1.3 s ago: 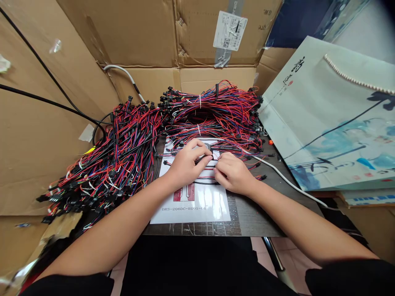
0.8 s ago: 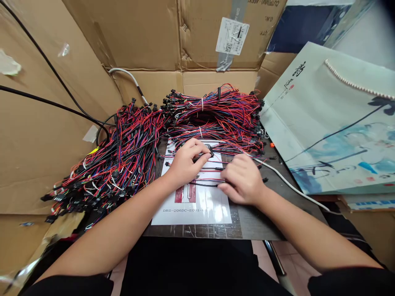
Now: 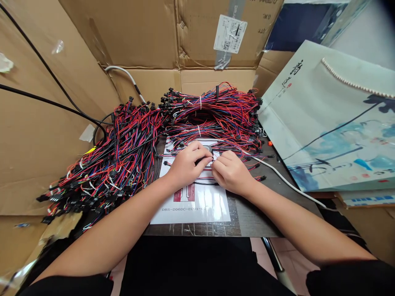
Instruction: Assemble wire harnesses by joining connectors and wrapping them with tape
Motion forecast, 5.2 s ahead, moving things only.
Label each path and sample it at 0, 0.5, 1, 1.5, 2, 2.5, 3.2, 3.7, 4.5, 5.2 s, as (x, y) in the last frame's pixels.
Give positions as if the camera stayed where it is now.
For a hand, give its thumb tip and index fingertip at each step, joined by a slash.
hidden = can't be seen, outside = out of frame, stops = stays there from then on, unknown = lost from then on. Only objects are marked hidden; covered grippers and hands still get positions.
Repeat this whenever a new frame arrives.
roll of black tape: (206, 153) (204, 152) (202, 151) (201, 151) (197, 152) (198, 152) (202, 155) stops
left hand: (210, 158)/(213, 159) (208, 152)/(209, 153) (206, 151)/(207, 151) (204, 149)/(205, 150) (201, 144)/(199, 146) (201, 142)/(198, 144) (206, 148)/(204, 150) stops
right hand: (213, 167)/(215, 173) (200, 193)/(207, 196) (206, 164)/(214, 166) (201, 168)/(205, 174) (201, 161)/(199, 165) (195, 172)/(199, 185) (203, 164)/(215, 162) (204, 165)/(210, 170) (209, 163)/(204, 164) (208, 163)/(200, 160)

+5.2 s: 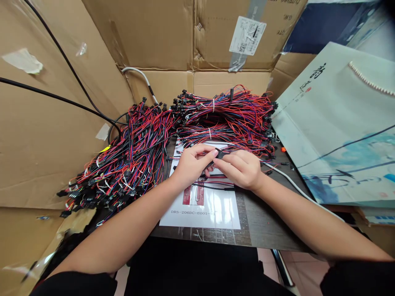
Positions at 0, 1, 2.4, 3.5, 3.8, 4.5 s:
roll of black tape: (215, 160) (208, 162) (199, 150) (211, 154) stops
left hand: (221, 153)/(218, 153) (216, 148)/(213, 151) (209, 147)/(212, 141) (217, 161)/(220, 156) (214, 163)/(220, 160) (216, 160)/(219, 158)
right hand: (221, 168)/(213, 164) (214, 164)/(207, 169) (287, 263)/(273, 261) (223, 156)/(228, 157) (217, 162)/(223, 168) (222, 166)/(226, 173)

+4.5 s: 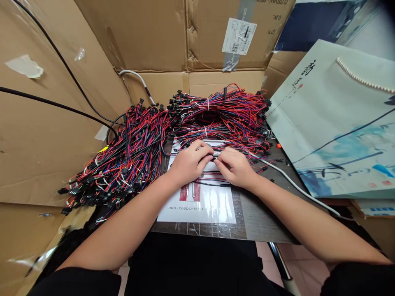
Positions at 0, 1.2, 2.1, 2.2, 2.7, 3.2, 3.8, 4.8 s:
roll of black tape: (207, 153) (201, 154) stops
short strip of black tape: hidden hidden hidden hidden hidden hidden (225, 163) (234, 156)
left hand: (210, 157)/(213, 155) (213, 162)/(214, 161) (214, 161)/(213, 161) (214, 161)/(214, 161) (212, 161)/(214, 161) (214, 160)/(214, 160) (211, 158)/(216, 146) (209, 153)/(209, 145)
right hand: (216, 163)/(220, 169) (215, 163)/(219, 166) (217, 163)/(221, 166) (217, 163)/(222, 166) (215, 162)/(221, 167) (217, 169)/(221, 173) (226, 170)/(217, 170) (231, 169)/(225, 156)

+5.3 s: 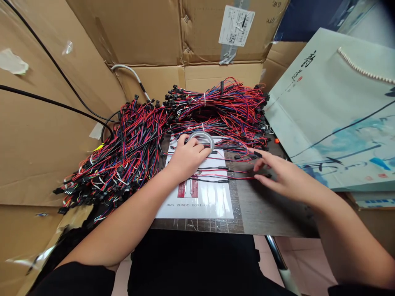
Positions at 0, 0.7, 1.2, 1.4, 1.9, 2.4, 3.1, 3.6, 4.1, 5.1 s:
red and black wire harness: (213, 178) (234, 174) (217, 177) (217, 177) (217, 179) (217, 179) (217, 178) (217, 178) (233, 178) (222, 179)
short strip of black tape: (258, 155) (271, 161) (279, 161) (280, 161) (283, 167) (279, 167) (280, 164) (276, 166) (284, 163) (286, 160)
left hand: (205, 155)/(209, 151) (243, 180)/(236, 172) (253, 175)/(245, 177) (261, 178)/(250, 177) (263, 178)/(258, 181) (261, 179)/(260, 180) (259, 178)/(256, 178) (261, 182)/(256, 182) (234, 179)/(227, 182) (212, 180)/(207, 189)
right hand: (258, 176)/(250, 150) (263, 175)/(263, 153) (267, 178)/(269, 153) (267, 178)/(271, 152) (270, 181)/(276, 156) (268, 183)/(272, 156) (269, 181)/(273, 155) (267, 181)/(268, 157) (272, 176)/(276, 153) (275, 177)/(280, 152)

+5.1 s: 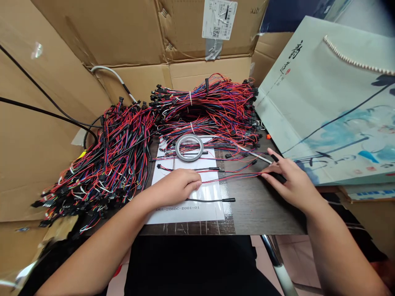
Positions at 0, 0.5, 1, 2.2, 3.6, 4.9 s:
red and black wire harness: (211, 181) (209, 183) (207, 180) (204, 187) (221, 197) (219, 177)
short strip of black tape: (275, 158) hidden hidden (269, 156) hidden (289, 167)
left hand: (200, 183)/(195, 192) (202, 185)/(197, 193) (195, 181)/(189, 192) (256, 188)/(254, 171) (260, 187)/(264, 193) (211, 181)/(205, 191)
right hand: (265, 176)/(269, 149) (235, 181)/(226, 158) (242, 179)/(231, 157) (259, 177)/(261, 148) (267, 196)/(260, 202) (273, 176)/(285, 155)

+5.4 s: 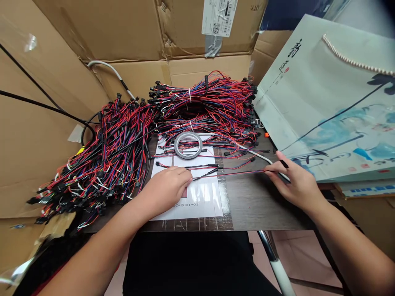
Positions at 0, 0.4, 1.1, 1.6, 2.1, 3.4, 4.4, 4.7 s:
red and black wire harness: (209, 174) (209, 185) (203, 176) (201, 175) (201, 176) (186, 180) (213, 178) (214, 178)
short strip of black tape: (284, 164) (312, 158) (272, 157) (270, 157) (271, 156) (183, 171) (156, 178) (156, 176)
left hand: (189, 180)/(185, 190) (191, 189)/(186, 198) (182, 179)/(181, 182) (177, 175)/(174, 177) (180, 177)/(183, 179) (179, 177)/(179, 180) (178, 178)/(186, 173) (179, 177)/(186, 164)
right hand: (269, 174)/(278, 151) (281, 176)/(303, 144) (259, 173)/(264, 148) (256, 173)/(264, 148) (261, 169)/(265, 148) (186, 176)/(175, 171) (156, 182)/(147, 177) (156, 180)/(147, 173)

